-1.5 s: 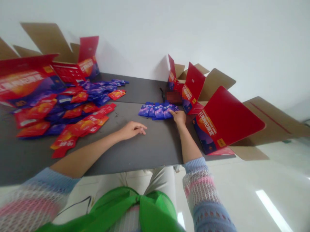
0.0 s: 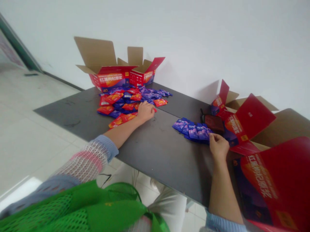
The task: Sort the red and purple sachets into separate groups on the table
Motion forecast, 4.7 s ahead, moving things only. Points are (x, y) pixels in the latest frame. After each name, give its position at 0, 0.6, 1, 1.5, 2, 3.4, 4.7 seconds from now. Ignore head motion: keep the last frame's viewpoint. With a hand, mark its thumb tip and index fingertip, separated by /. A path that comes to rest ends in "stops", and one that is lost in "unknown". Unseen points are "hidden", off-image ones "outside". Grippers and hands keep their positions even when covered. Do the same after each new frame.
purple sachet: hidden hidden hidden (185, 136) (190, 129) (177, 137) (208, 134)
left hand: (153, 110)/(154, 109) (148, 105)/(148, 97) (152, 105)/(155, 106) (171, 140)/(177, 140) (173, 135)/(177, 126) (171, 137)/(168, 137) (169, 138)/(172, 137)
right hand: (212, 134)/(210, 135) (215, 136)/(213, 136) (211, 133)/(209, 133) (183, 134)/(177, 132) (183, 131)/(185, 132) (173, 139)/(175, 136) (213, 131)/(210, 133)

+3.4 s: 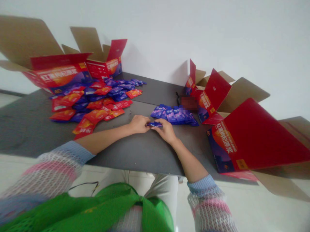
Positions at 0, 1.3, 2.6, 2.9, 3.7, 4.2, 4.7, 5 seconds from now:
purple sachet: (155, 124) (184, 115) (178, 112) (178, 112) hidden hidden hidden hidden
left hand: (151, 126)/(148, 127) (149, 127)/(152, 126) (145, 115)/(147, 114) (123, 98)/(123, 94) (130, 101)/(123, 97) (119, 96)/(119, 95) unknown
right hand: (152, 128)/(153, 124) (187, 110)/(185, 113) (170, 116)/(171, 117) (167, 118)/(168, 118) (167, 118)/(167, 118) (166, 119)/(166, 119) (162, 116)/(157, 119) (160, 119)/(156, 120)

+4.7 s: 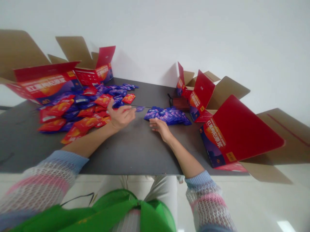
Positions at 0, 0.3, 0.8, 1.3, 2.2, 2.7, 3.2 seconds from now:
purple sachet: hidden (154, 128) (145, 129) (146, 127) (162, 118) (154, 122) (153, 118)
right hand: (155, 118)/(151, 122) (153, 122)/(149, 123) (143, 138)/(145, 137) (143, 134)/(146, 129) (160, 119)/(167, 114) (152, 125)/(152, 120) (153, 124)/(154, 117)

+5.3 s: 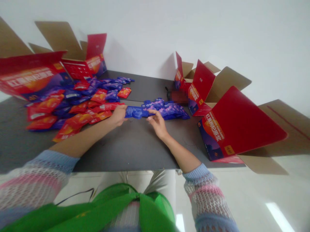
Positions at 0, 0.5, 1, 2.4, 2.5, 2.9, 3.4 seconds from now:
purple sachet: (138, 113) (141, 122) (152, 118) (154, 105) (154, 105) (154, 105) hidden
right hand: (148, 117)/(148, 112) (142, 130)/(140, 114) (158, 111)/(158, 112) (165, 101)/(173, 87) (162, 101)/(169, 88) (151, 111)/(153, 103) (147, 117)/(146, 116)

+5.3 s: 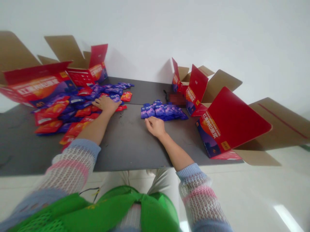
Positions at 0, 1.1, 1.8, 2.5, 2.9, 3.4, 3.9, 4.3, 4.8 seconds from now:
purple sachet: hidden (150, 111) (145, 115) (146, 113) (145, 113) (144, 113) (166, 108) (169, 111) (168, 113)
left hand: (118, 100)/(103, 98) (146, 118)/(141, 116) (148, 127)/(145, 131) (151, 126)/(150, 124) (148, 125)/(147, 127) (148, 121)/(146, 128) (147, 120)/(151, 122) (149, 125)/(151, 126) (131, 109)/(130, 105)
right hand: (146, 120)/(148, 125) (146, 117)/(148, 113) (144, 122)/(146, 116) (145, 119)/(147, 114) (142, 121)/(146, 115) (146, 114)/(145, 109) (170, 105)/(168, 104) (171, 109)/(183, 108) (153, 114)/(153, 115)

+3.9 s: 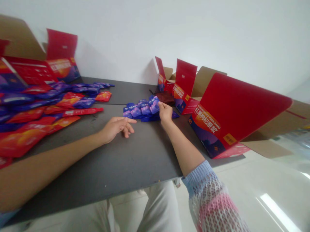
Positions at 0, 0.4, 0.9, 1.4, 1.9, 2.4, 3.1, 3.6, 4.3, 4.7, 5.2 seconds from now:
purple sachet: hidden hidden hidden hidden (70, 87) (135, 110) (130, 109) (135, 112) (136, 116) (130, 106) (164, 100)
left hand: (131, 119)/(136, 123) (134, 126)/(137, 127) (108, 108)/(107, 103) (87, 105)/(71, 104) (66, 96)/(55, 91) (133, 122)/(133, 120) (127, 117)/(127, 130) (132, 120)/(130, 132) (133, 129)/(128, 133) (130, 121)/(127, 127) (133, 132)/(137, 133)
right hand: (159, 101)/(156, 102) (159, 107)/(173, 105) (139, 112)/(139, 114) (133, 115)/(133, 117) (135, 114)/(134, 118) (129, 113)/(131, 114) (124, 121)/(126, 120) (131, 110)/(133, 112) (133, 106)/(132, 105) (127, 115)/(130, 115) (172, 96)/(167, 103)

